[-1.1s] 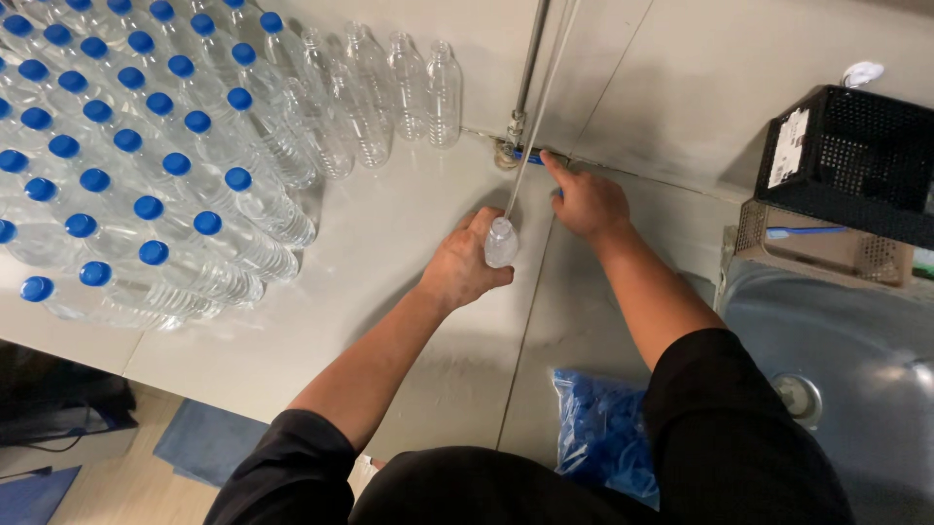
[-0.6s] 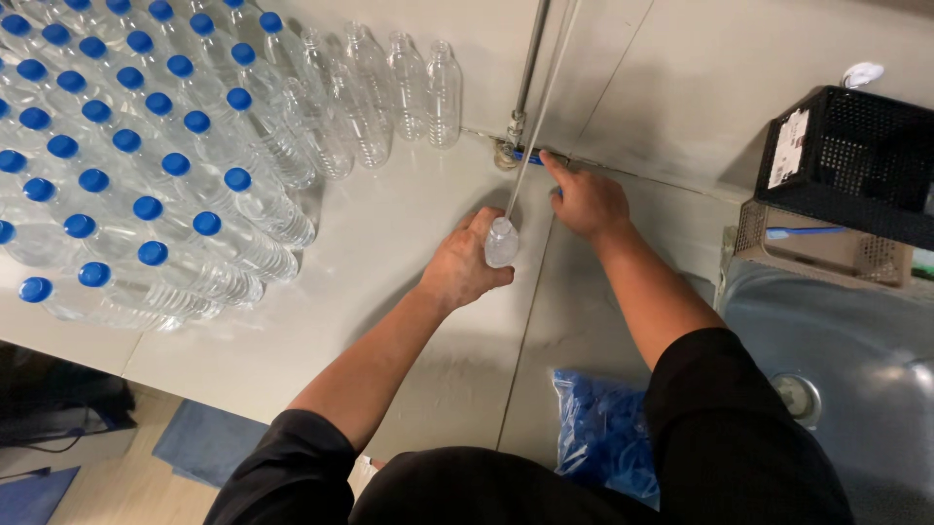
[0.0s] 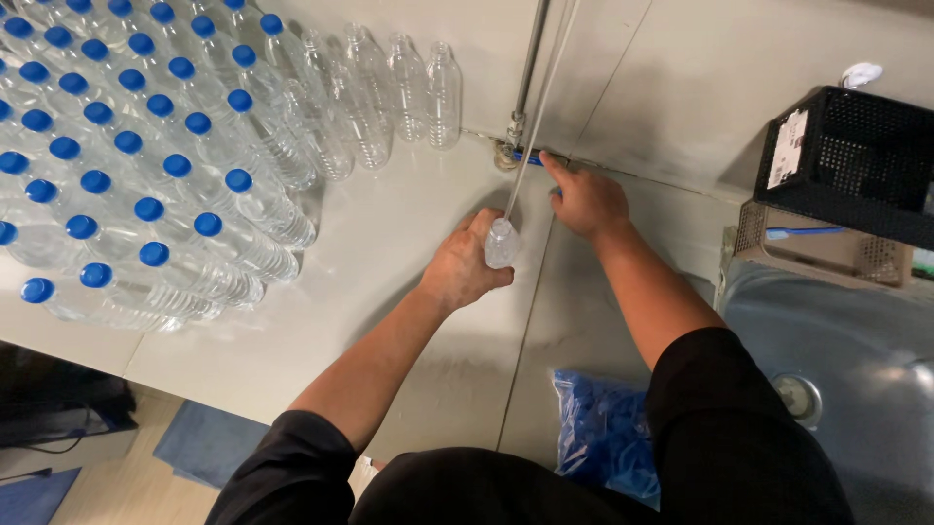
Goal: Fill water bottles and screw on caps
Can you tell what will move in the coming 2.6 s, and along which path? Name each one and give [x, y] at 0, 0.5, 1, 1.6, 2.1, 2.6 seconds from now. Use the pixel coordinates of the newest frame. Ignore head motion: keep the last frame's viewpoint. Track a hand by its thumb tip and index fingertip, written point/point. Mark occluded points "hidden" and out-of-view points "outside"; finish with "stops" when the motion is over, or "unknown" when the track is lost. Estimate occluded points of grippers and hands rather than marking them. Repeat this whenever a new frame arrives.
right hand: [554, 195]/[544, 155] [552, 200]/[544, 166] [552, 204]/[545, 171] [547, 167]/[553, 174] [547, 164]/[548, 157] [547, 185]/[539, 167]

